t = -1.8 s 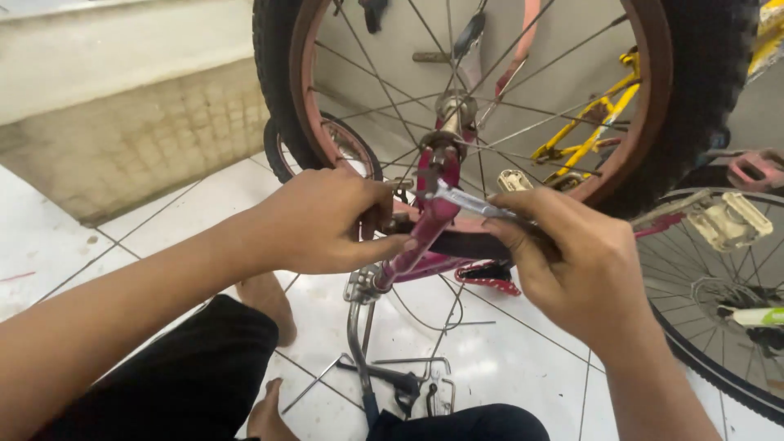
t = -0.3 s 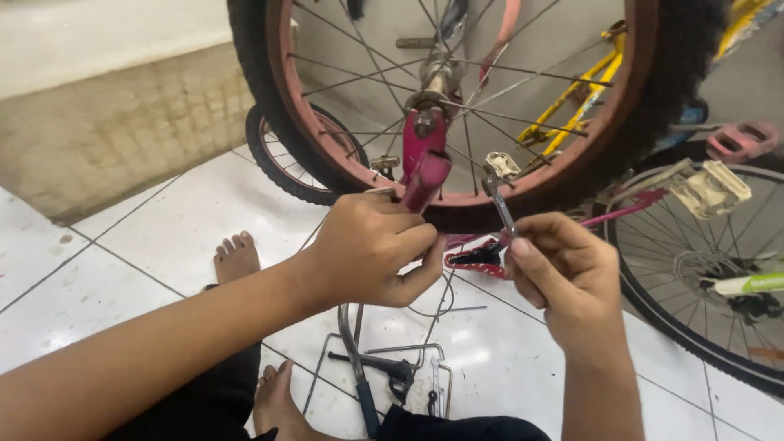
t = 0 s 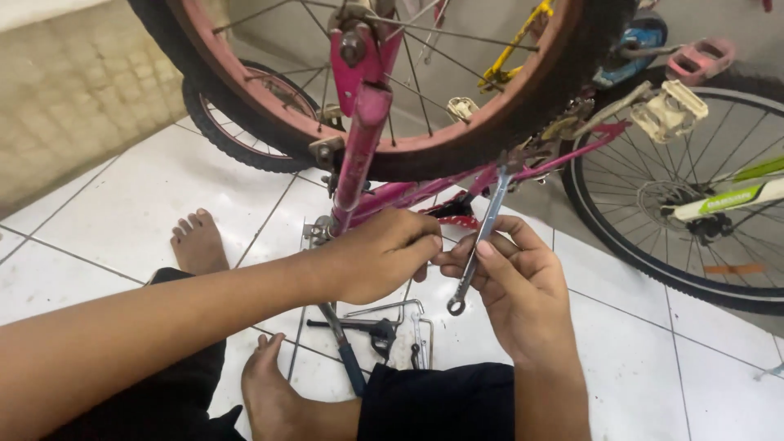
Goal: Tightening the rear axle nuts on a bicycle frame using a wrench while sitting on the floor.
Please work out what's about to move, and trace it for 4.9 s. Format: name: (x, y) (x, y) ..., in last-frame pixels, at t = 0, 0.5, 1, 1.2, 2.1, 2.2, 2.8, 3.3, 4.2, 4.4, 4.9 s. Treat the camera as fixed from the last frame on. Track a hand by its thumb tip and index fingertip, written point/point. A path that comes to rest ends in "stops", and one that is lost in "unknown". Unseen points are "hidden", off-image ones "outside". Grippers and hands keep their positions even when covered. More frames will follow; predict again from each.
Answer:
silver combination wrench: (483, 235) (471, 253) (414, 307) hidden hidden hidden (406, 306) (407, 301) hidden hidden (477, 204)
dark double ring wrench: (415, 356) (415, 356) (415, 356) (415, 346) (415, 292) (416, 281) (425, 267) (408, 352) stops
left hand: (433, 243)/(428, 272) (404, 300)/(393, 310) (396, 317)/(402, 313) (394, 337)/(400, 334) (398, 293)/(406, 289) (399, 279)/(400, 277) (396, 314)/(393, 301) (388, 297)/(390, 294) (419, 289)/(409, 289) (433, 277)/(415, 278) (386, 208)/(363, 204)
right hand: (488, 250)/(481, 225) (469, 266)/(472, 241) (418, 311)/(411, 303) (416, 311)/(405, 302) (415, 328)/(415, 314) (420, 313)/(416, 304) (425, 309)/(425, 300) (417, 310)/(417, 299) (431, 287)/(423, 277) (432, 288)/(427, 272) (471, 216)/(456, 187)

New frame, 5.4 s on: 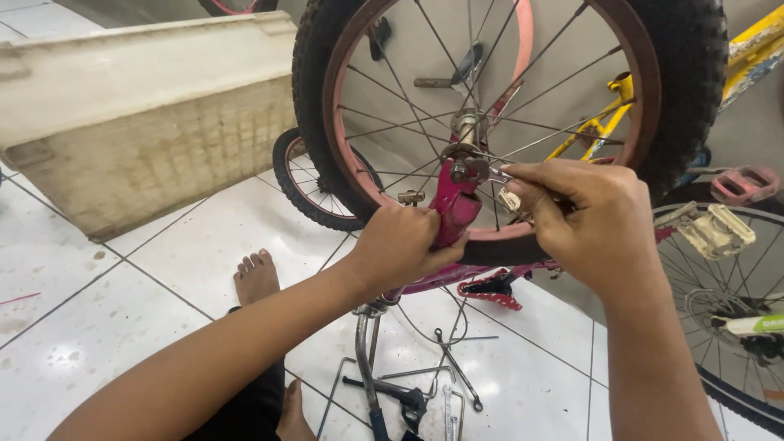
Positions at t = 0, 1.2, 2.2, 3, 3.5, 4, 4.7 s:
silver combination wrench: (521, 186) (515, 183) (509, 229) (477, 279) (483, 287) (447, 324) (415, 374)
left hand: (461, 238)/(428, 242) (459, 257)/(437, 225) (436, 272)/(418, 267) (260, 299)/(256, 258) (263, 300)/(259, 256) (268, 303)/(264, 256) (373, 226)/(385, 214)
right hand: (521, 192)/(511, 166) (515, 180)/(501, 178) (549, 218)/(545, 205) (502, 265)/(498, 252) (500, 273)/(496, 261) (445, 326)/(438, 317) (422, 385)/(419, 377)

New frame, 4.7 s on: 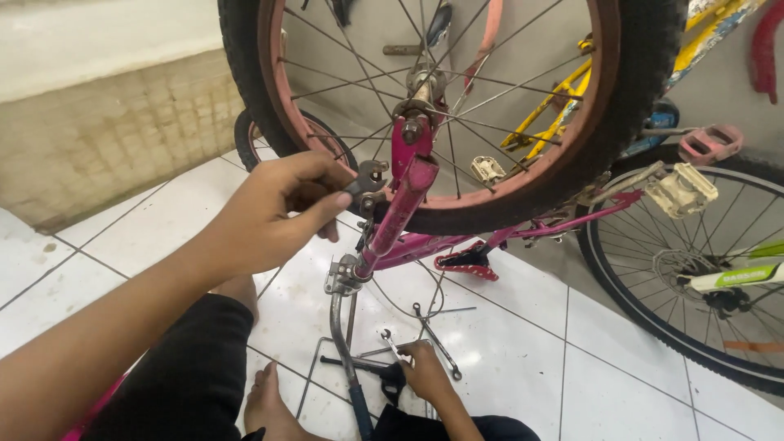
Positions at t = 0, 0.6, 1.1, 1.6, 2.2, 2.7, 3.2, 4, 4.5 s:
silver combination wrench: (397, 353) (370, 384) stops
black open-end wrench: (343, 194) (409, 211) (483, 192) (450, 199) (512, 181) (468, 171) (479, 153) (511, 165) (464, 185)
left hand: (341, 206)/(353, 193) (406, 209)/(406, 200) (395, 214)/(409, 217) (396, 186)/(411, 208) (399, 190)/(409, 188) (422, 209)/(398, 150) (418, 217)/(401, 167) (421, 213)/(395, 161) (418, 209)/(429, 210)
right hand: (404, 363)/(401, 355) (408, 243)/(413, 203) (475, 192)/(480, 185) (475, 203)/(489, 189) (529, 173)/(517, 155) (458, 169)/(455, 163) (498, 150)/(472, 139) (520, 160)/(512, 150) (489, 175)/(490, 170)

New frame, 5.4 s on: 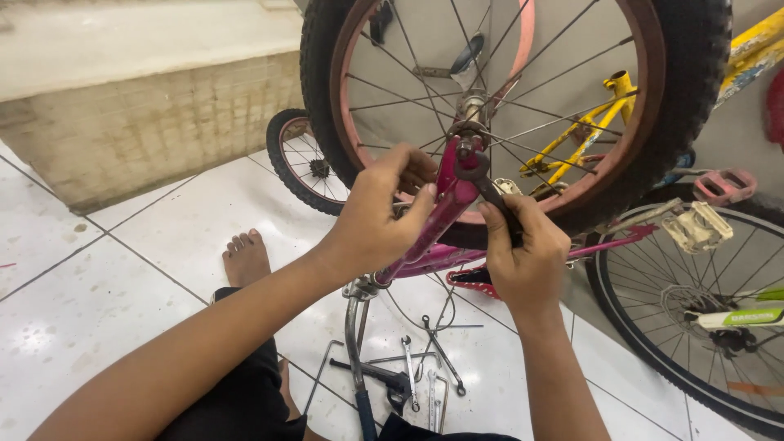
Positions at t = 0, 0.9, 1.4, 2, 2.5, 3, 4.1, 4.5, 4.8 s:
black open-end wrench: (500, 203) (518, 149) (484, 227) (486, 218) (517, 198) (493, 200) (519, 164) (543, 178) (529, 184)
left hand: (434, 186)/(438, 170) (454, 232)/(454, 176) (470, 239)/(460, 229) (469, 238)/(467, 245) (446, 180)/(432, 154) (453, 182)/(470, 132) (442, 205)/(463, 136) (456, 212)/(428, 136) (464, 221)/(442, 167)
right hand: (486, 201)/(490, 210) (532, 149)/(530, 137) (489, 248)/(495, 226) (482, 209)/(464, 213) (502, 187)/(497, 195) (478, 183)/(478, 201) (515, 167)/(515, 154) (513, 188)/(529, 177) (515, 188)/(500, 171)

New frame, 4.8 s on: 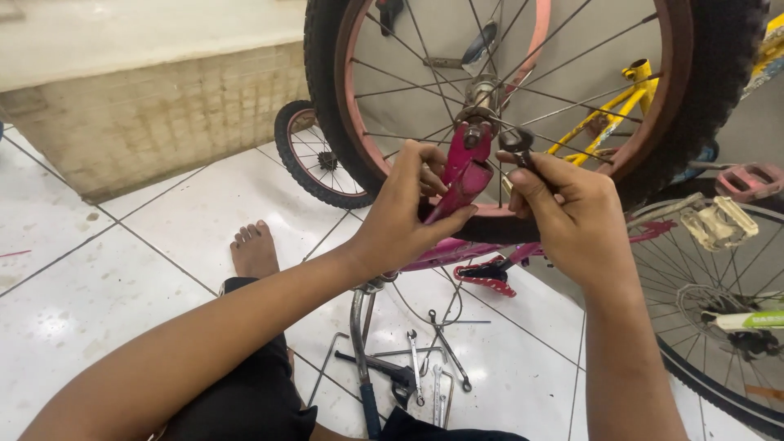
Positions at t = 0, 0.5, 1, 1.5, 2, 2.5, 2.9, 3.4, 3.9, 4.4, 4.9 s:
silver combination wrench: (415, 366) (415, 366) (415, 366) (415, 366) (415, 366) (415, 366) (449, 321) (439, 325) (431, 329) (429, 327) (457, 304)
dark double ring wrench: (450, 350) (450, 350) (450, 350) (450, 350) (450, 350) (450, 350) (450, 350) (451, 317) (471, 338) (445, 327) (445, 327)
black open-end wrench: (533, 174) (511, 176) (513, 231) (503, 278) (454, 329) (426, 349) (414, 350) (419, 347) (419, 347) (424, 340) (437, 354)
long L-shaped hex key: (405, 352) (405, 352) (405, 352) (405, 352) (405, 352) (405, 352) (405, 352) (405, 352) (405, 352) (405, 352) (418, 330)
left hand: (468, 213)/(446, 158) (469, 216)/(459, 185) (472, 215)/(453, 197) (442, 284)/(420, 282) (449, 379)/(445, 370) (417, 358)/(408, 354) (414, 340)/(414, 327) (414, 338)/(408, 322) (409, 338)/(400, 317) (425, 350)/(413, 321) (400, 339)/(402, 328)
right hand: (519, 179)/(504, 162) (506, 175)/(502, 151) (508, 230)/(502, 209) (488, 276)/(484, 270) (450, 337)/(448, 332) (424, 352)/(424, 350) (417, 348)/(414, 345) (437, 339)/(441, 333) (465, 350)/(468, 348) (450, 345)/(459, 343) (425, 389)/(454, 353)

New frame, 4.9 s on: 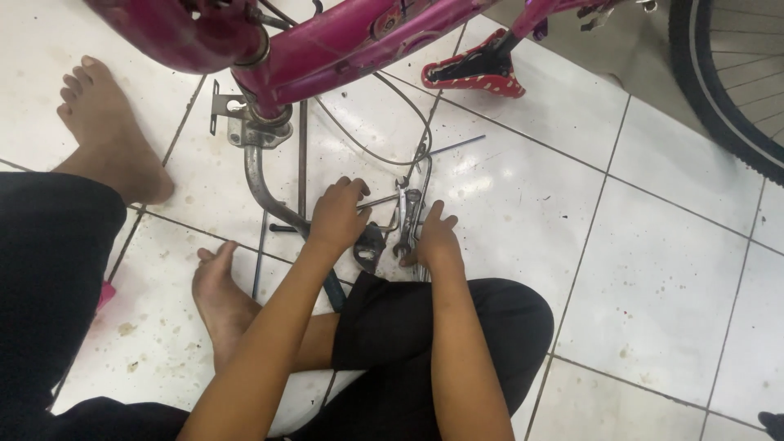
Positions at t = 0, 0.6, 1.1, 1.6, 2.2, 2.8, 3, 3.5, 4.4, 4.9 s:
dark double ring wrench: (424, 186) (433, 156) (459, 166) stops
black open-end wrench: (410, 224) (431, 175) (445, 175) stops
large silver ring wrench: hidden (541, 432) (541, 432) (546, 352) (597, 267) (471, 193) (443, 188) (371, 207) (376, 207) hidden
long L-shaped hex key: (377, 201) (394, 183) (392, 183) (397, 198) stops
black brake lever: (361, 241) (335, 226) (348, 225) (370, 236) stops
left hand: (364, 211)/(365, 196) (395, 213)/(390, 189) (388, 199)/(380, 185) (426, 232)/(434, 222) (485, 230)/(492, 210) (472, 179)/(474, 162) (435, 159)/(419, 160) (322, 146)/(343, 167) (292, 235)/(311, 219) (263, 151)/(241, 198)
right hand: (404, 262)/(439, 213) (435, 209)/(454, 191) (414, 212)/(434, 200) (559, 313)/(580, 338) (583, 262)/(581, 247) (440, 213)/(436, 212) (423, 230)/(420, 213) (397, 248)/(398, 193) (460, 175)/(452, 147) outside

